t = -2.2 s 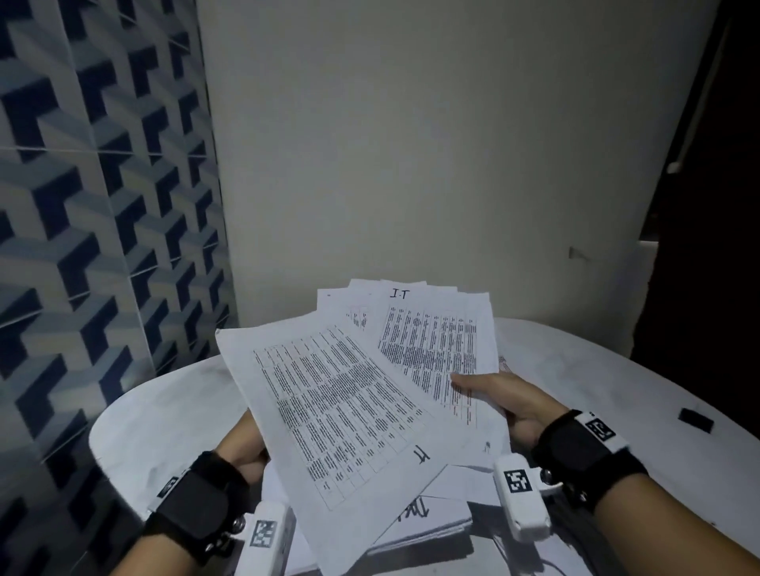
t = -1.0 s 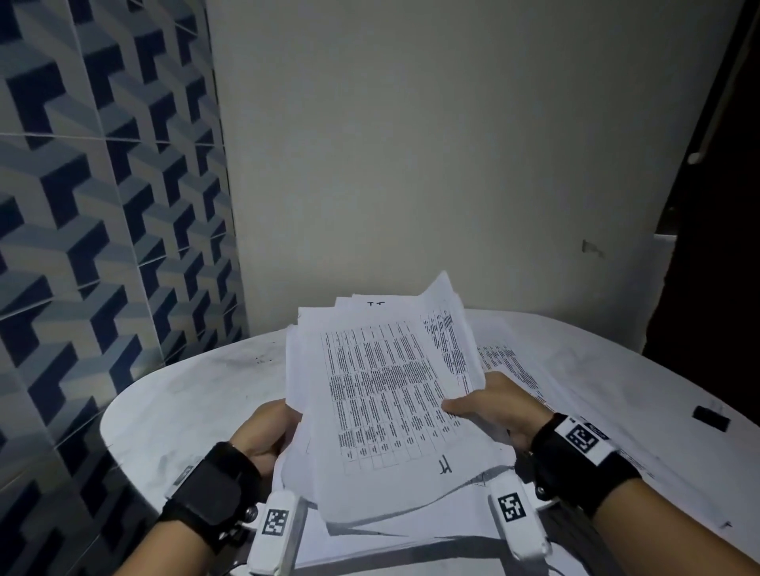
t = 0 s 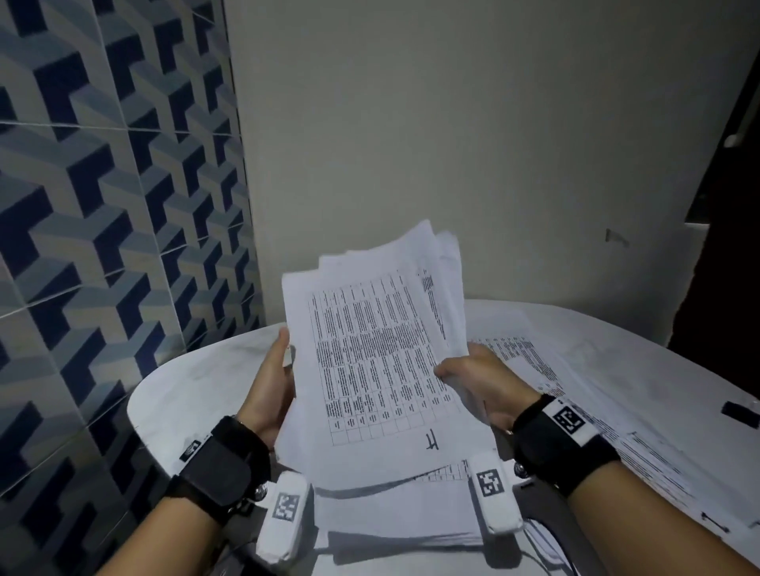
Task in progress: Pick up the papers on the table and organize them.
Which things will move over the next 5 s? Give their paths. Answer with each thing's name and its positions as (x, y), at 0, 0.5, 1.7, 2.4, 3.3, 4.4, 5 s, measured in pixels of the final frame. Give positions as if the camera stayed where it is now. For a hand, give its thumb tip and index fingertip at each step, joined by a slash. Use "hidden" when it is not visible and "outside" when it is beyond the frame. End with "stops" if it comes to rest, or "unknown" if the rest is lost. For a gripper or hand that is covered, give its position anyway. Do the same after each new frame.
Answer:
stack of printed papers marked IT: (378, 368) (347, 243) (356, 298) (354, 322) (354, 317) (351, 281) (343, 315)
left hand: (304, 336)/(339, 346) (302, 303)/(294, 272) (319, 334)/(296, 300) (300, 289)/(252, 251) (299, 267)/(272, 238) (291, 297)/(269, 262) (264, 324)/(275, 292)
right hand: (438, 373)/(425, 356) (416, 299)/(419, 312) (419, 314)/(427, 297) (432, 294)/(449, 261) (417, 294)/(422, 275) (416, 293)/(415, 280) (407, 308)/(457, 266)

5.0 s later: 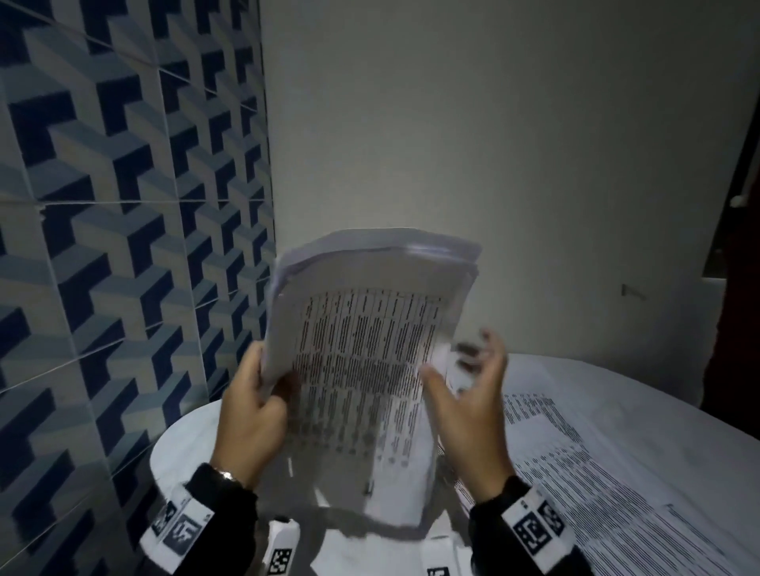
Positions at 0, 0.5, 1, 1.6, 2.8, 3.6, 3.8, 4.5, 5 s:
stack of printed papers marked IT: (362, 374) (344, 414) (361, 417) (345, 421) (345, 429) stops
left hand: (288, 380)/(301, 352) (269, 382)/(299, 359) (275, 413)/(232, 376) (254, 437)/(249, 420) (260, 416)/(234, 347) (259, 420)/(192, 350) (268, 431)/(251, 412) (243, 435)/(242, 411) (231, 425)/(233, 389)
right hand: (423, 367)/(470, 328) (413, 351)/(403, 294) (457, 386)/(456, 381) (441, 440)/(438, 430) (436, 431)/(432, 403) (438, 433)/(436, 412) (432, 430)/(430, 410) (443, 429)/(433, 409) (451, 408)/(448, 391)

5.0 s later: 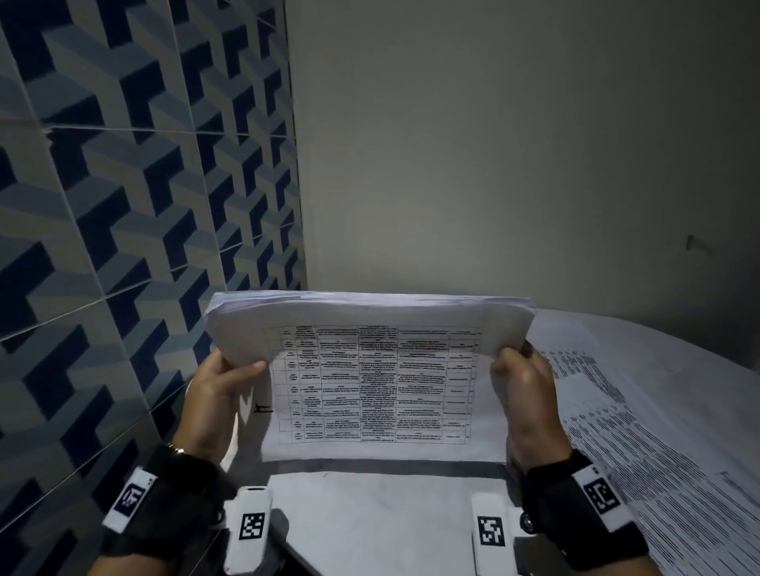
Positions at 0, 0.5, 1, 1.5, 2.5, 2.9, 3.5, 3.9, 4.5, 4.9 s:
stack of printed papers marked IT: (374, 380) (375, 382) (374, 358) (375, 366) (475, 332) (504, 385) (470, 372) stops
left hand: (260, 369)/(260, 334) (276, 383)/(275, 349) (290, 372)/(274, 335) (289, 381)/(281, 344) (374, 375)/(374, 344) (428, 331)/(422, 322) (408, 353)/(400, 313) (403, 331)/(394, 288) (401, 263)/(370, 199) (405, 285)/(399, 239)
right hand: (494, 362)/(490, 344) (477, 376)/(473, 358) (463, 372)/(464, 347) (466, 389)/(462, 360) (535, 362)/(541, 354) (587, 375)/(581, 342) (556, 375)/(551, 361) (549, 361)/(542, 337) (548, 348)/(541, 316) (548, 346)/(540, 316)

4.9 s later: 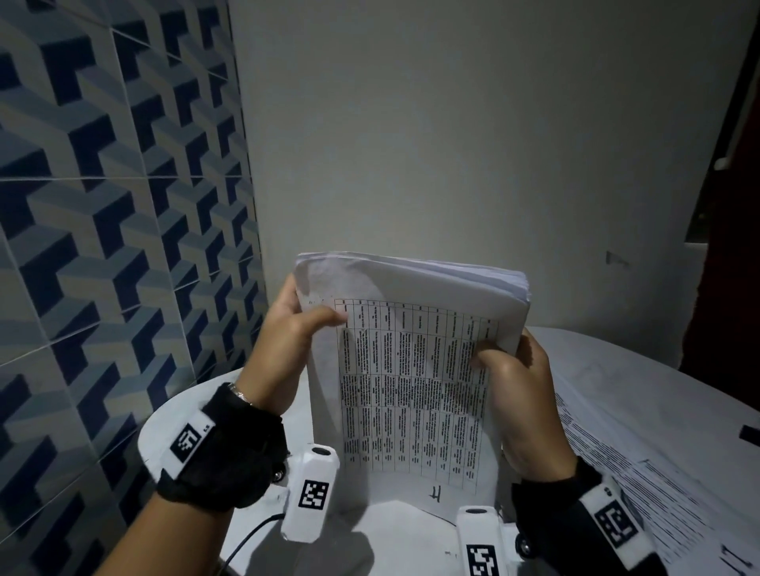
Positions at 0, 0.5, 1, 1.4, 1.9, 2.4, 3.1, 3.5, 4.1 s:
stack of printed papers marked IT: (410, 386) (414, 385) (416, 386) (404, 365) (397, 378) (321, 356) (320, 358) (292, 348) (255, 356)
loose pile of printed papers with Task List sheet: (629, 475) (629, 475) (629, 475) (629, 475) (629, 475) (546, 475) (542, 454) (572, 462) (562, 453)
left hand: (344, 312)/(337, 271) (365, 309)/(371, 247) (355, 335)/(330, 287) (350, 328)/(346, 302) (341, 386)/(338, 350) (286, 371)/(285, 362) (283, 378)/(279, 351) (246, 366)/(241, 353) (204, 376)/(203, 371)
right hand: (474, 358)/(464, 332) (477, 354)/(469, 331) (480, 353)/(474, 324) (465, 340)/(469, 323) (455, 373)/(453, 347) (590, 486)/(630, 452) (589, 468)/(611, 433) (615, 453)/(657, 446) (623, 451)/(648, 448)

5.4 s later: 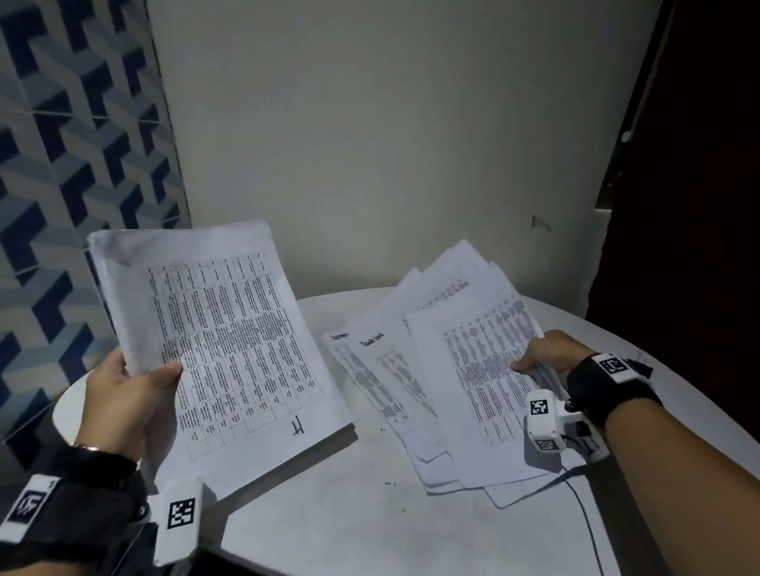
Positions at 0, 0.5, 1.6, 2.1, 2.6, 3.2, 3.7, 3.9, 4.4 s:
stack of printed papers marked IT: (223, 350) (274, 401) hidden hidden (252, 487) (276, 474) hidden hidden hidden
loose pile of printed papers with Task List sheet: (463, 368) (452, 310) (323, 409) (328, 405) (345, 406) (343, 323) (314, 391) (309, 370) (298, 395)
left hand: (180, 362)/(168, 338) (218, 412)/(223, 387) (260, 390)/(260, 385) (225, 367)/(240, 381) (236, 399)/(244, 401) (247, 391)/(236, 397) (253, 380)/(260, 384) (244, 364)/(252, 376) (260, 408)/(255, 406)
right hand: (514, 372)/(526, 366) (503, 325)/(496, 317) (389, 373)/(388, 373) (372, 393)/(382, 386) (381, 365)/(396, 373) (394, 330)/(387, 322) (380, 363)/(393, 370) (381, 345)/(374, 344) (357, 377)/(368, 376)

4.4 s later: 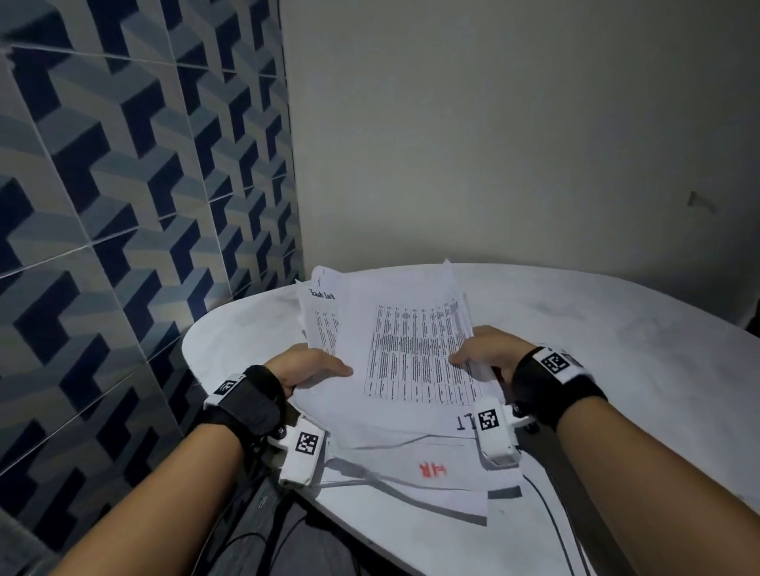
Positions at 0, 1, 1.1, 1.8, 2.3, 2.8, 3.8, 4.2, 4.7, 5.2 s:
loose pile of printed papers with Task List sheet: (398, 368) (574, 194) (597, 193) (652, 235) (623, 306) (664, 215) (651, 286) (648, 307) (645, 289) (683, 295)
left hand: (354, 372)/(348, 369) (474, 252)/(466, 223) (488, 257)/(484, 235) (546, 254)/(540, 223) (539, 280)/(532, 268) (575, 259)/(555, 219) (567, 267)/(553, 209) (564, 275)/(540, 212) (575, 232)/(559, 191) (590, 267)/(573, 191)
right hand: (451, 357)/(464, 358) (640, 232)/(658, 232) (662, 241)/(669, 243) (738, 247)/outside (693, 277)/(694, 287) (759, 249)/outside (759, 281)/outside outside (753, 261)/(751, 258) outside

